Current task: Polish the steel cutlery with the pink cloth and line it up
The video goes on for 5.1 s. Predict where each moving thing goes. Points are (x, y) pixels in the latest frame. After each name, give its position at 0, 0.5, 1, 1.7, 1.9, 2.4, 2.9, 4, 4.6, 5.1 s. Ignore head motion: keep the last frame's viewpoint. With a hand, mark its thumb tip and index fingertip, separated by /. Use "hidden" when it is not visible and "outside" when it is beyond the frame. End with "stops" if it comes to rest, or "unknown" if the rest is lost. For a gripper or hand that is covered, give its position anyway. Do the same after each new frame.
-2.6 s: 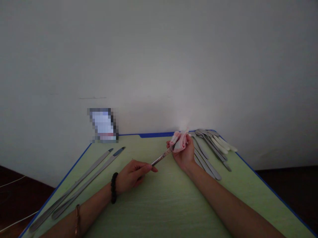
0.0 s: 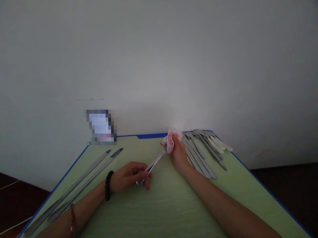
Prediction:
pink and white cloth: (171, 140) (178, 137) (160, 144) (150, 153) (147, 152) (147, 153) (152, 149) (143, 155) (145, 153) (147, 150)
steel table knife: (159, 158) (158, 152) (151, 144) (141, 132) (157, 141) (159, 150) (159, 143) (187, 159) stops
steel table knife: (90, 180) (90, 180) (90, 180) (90, 180) (90, 180) (90, 180) (90, 180) (90, 180) (104, 174) (115, 162)
left hand: (151, 173)/(151, 179) (143, 157)/(137, 170) unknown
right hand: (174, 134)/(164, 141) (185, 132)/(173, 136) (164, 138)/(162, 143) (153, 153)/(153, 152) (155, 148)/(151, 154) (157, 148)/(162, 147) (163, 151)/(159, 142) (161, 165)/(157, 151) (145, 173)/(145, 156) (153, 157)/(150, 152)

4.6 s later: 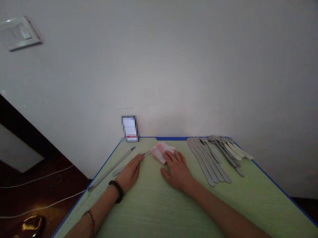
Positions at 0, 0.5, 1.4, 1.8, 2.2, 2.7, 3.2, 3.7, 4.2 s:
pink and white cloth: (162, 151) (164, 149) (171, 140) (170, 142) (175, 142) (171, 148) (170, 154) (177, 148) (175, 144)
steel table knife: (132, 163) (139, 156) (148, 158) (147, 166) (157, 163) (161, 157) (164, 161) (171, 159) (170, 149)
left hand: (139, 165)/(145, 157) (141, 158)/(140, 152) (151, 154)/(151, 155) (154, 156)/(153, 154) (161, 153)/(160, 151) (166, 157)/(166, 161) (167, 169)/(169, 174) (170, 178)/(172, 181) (167, 160)/(169, 166)
right hand: (162, 167)/(163, 154) (169, 155)/(166, 151) (178, 146)/(174, 141) (178, 144)/(174, 147) (180, 143)/(178, 146) (175, 147)/(173, 148) (170, 150)/(169, 147) (179, 143)/(178, 143) (181, 141)/(176, 141)

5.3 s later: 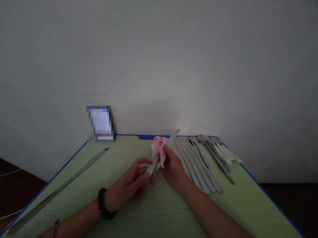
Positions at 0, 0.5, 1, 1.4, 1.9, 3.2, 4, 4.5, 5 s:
pink and white cloth: (160, 151) (153, 157) (152, 159) (151, 159) (150, 160) (149, 160) (158, 154) (148, 162) (153, 157)
steel table knife: (158, 161) (158, 153) (157, 153) (156, 153) (157, 153) (155, 156) (151, 184) (147, 178) (149, 178)
left hand: (151, 172)/(153, 166) (152, 171)/(151, 182) (154, 176)/(151, 186) (153, 173)/(149, 187) (153, 174)/(148, 190) (152, 175)/(147, 192) (154, 189)/(144, 198) (154, 179)/(150, 188) (154, 181)/(147, 194)
right hand: (163, 146)/(161, 149) (152, 156)/(152, 156) (147, 162)/(148, 159) (147, 161)/(148, 159) (147, 160)/(148, 161) (147, 160)/(148, 164) (161, 146)/(155, 153) (150, 155)/(155, 169) (155, 149)/(156, 165)

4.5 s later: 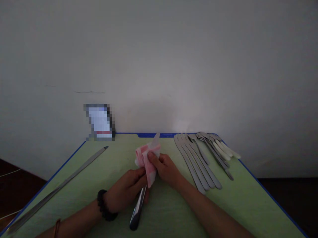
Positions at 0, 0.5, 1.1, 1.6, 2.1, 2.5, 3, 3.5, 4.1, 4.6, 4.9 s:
pink and white cloth: (148, 160) (153, 154) (160, 150) (153, 154) (154, 154) (155, 153) (160, 149) (155, 152) (158, 149) (154, 154) (152, 155)
steel table knife: (147, 176) (149, 176) (149, 171) (149, 173) (150, 173) (150, 173) (143, 167) (151, 162) (152, 156) (153, 162) (149, 163)
left hand: (154, 176)/(149, 186) (154, 179)/(147, 192) (148, 165)/(149, 185) (152, 169)/(151, 183) (154, 172)/(153, 185) (154, 173)/(152, 185) (144, 161)/(136, 183) (151, 170)/(149, 182) (142, 160)/(136, 177) (153, 182)/(148, 190) (148, 180)/(138, 193)
right hand: (149, 153)/(154, 167) (154, 146)/(156, 162) (166, 139)/(156, 143) (158, 144)/(154, 156) (159, 142)/(155, 155) (162, 141)/(154, 151) (167, 138)/(159, 139) (161, 142)/(154, 151) (166, 139)/(158, 145) (154, 146)/(153, 157) (152, 147)/(151, 158)

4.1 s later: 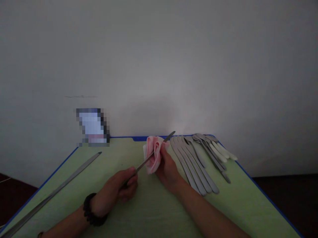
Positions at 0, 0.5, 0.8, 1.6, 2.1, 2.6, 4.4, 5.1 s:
pink and white cloth: (154, 153) (149, 159) stops
steel table knife: (147, 160) (148, 167) (144, 168) (144, 165) (146, 164) (146, 165) (148, 168) (147, 170)
left hand: (136, 165)/(130, 184) (148, 189)/(142, 197) (142, 186)/(132, 200) (140, 170)/(135, 193) (143, 172)/(133, 194) (146, 179)/(137, 200) (145, 185)/(148, 177) (144, 189)/(148, 181)
right hand: (161, 143)/(154, 148) (148, 151)/(149, 161) (146, 151)/(146, 162) (147, 151)/(146, 161) (150, 150)/(150, 160) (151, 149)/(148, 158) (152, 152)/(152, 160) (150, 152)/(151, 160)

